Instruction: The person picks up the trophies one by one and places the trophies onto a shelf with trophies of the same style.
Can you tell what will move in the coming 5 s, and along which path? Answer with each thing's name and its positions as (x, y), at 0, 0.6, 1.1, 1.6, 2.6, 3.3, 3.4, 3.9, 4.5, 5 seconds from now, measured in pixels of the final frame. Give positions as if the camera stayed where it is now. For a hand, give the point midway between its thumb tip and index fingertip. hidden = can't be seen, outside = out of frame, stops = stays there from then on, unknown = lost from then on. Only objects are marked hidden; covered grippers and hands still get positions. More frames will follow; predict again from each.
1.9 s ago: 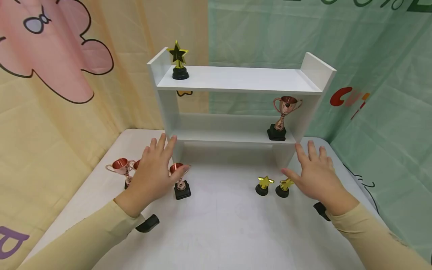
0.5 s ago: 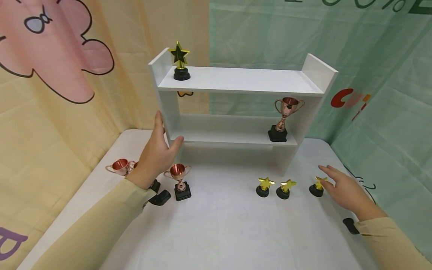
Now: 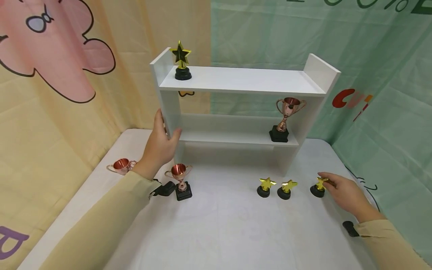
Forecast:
gold star trophy with black base: (319, 187) (319, 187) (319, 188) (319, 187) (318, 173) (306, 154) (303, 150) (291, 123) (272, 96) (256, 83)
right hand: (322, 180) (321, 181) (321, 183) (321, 182) (322, 166) (314, 144) (311, 140) (296, 111) (275, 80) (258, 63)

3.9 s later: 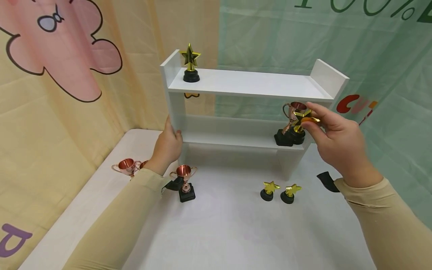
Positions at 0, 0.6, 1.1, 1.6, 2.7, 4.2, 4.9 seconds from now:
gold star trophy with black base: (299, 127) (281, 100) (266, 87) (251, 74) (224, 73) (218, 73) (218, 72)
right hand: (304, 115) (285, 84) (268, 67) (253, 53) (221, 54) (216, 60) (216, 57)

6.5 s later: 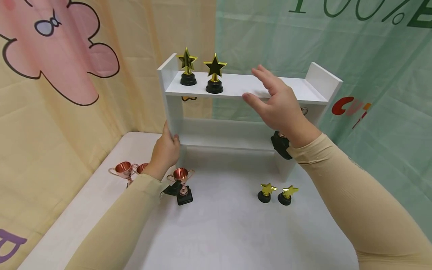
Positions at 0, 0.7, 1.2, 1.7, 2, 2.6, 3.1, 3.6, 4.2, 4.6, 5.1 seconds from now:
right hand: (247, 82) (252, 94) (255, 106) (258, 121) (258, 130) (261, 144) (263, 153) (267, 160) (273, 169) (276, 175) (278, 180)

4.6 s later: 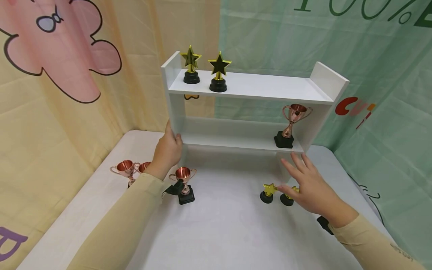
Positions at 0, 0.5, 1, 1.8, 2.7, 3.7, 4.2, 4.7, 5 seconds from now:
gold star trophy with black base: (288, 197) (288, 197) (288, 197) (288, 197) (288, 197) (290, 196) (290, 195) (292, 187) (295, 181)
right hand: (280, 175) (281, 181) (284, 184) (287, 188) (289, 192) (289, 194) (290, 193) (293, 185) (294, 177)

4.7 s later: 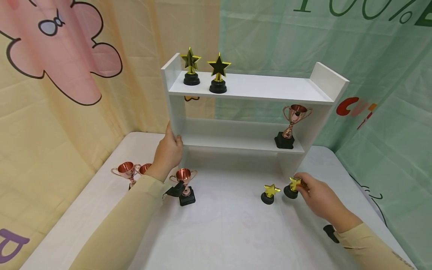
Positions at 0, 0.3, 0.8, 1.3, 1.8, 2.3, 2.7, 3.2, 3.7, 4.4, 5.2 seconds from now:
gold star trophy with black base: (293, 187) (295, 182) (295, 176) (293, 166) (289, 154) (286, 144) (284, 134) (280, 118) (275, 96) (264, 78) (250, 78)
right hand: (294, 186) (294, 178) (295, 167) (294, 157) (292, 145) (289, 133) (288, 123) (284, 104) (278, 79) (264, 61) (249, 60)

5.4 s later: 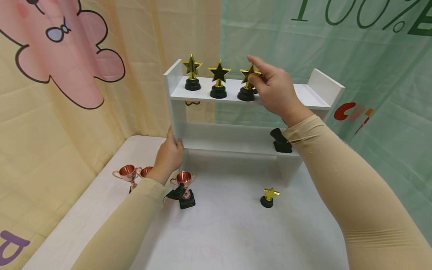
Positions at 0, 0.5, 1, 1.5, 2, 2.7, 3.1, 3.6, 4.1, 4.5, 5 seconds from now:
right hand: (247, 66) (247, 68) (246, 70) (245, 69) (245, 70) (247, 69) (248, 70) (247, 68) (249, 68) (262, 72) (271, 81)

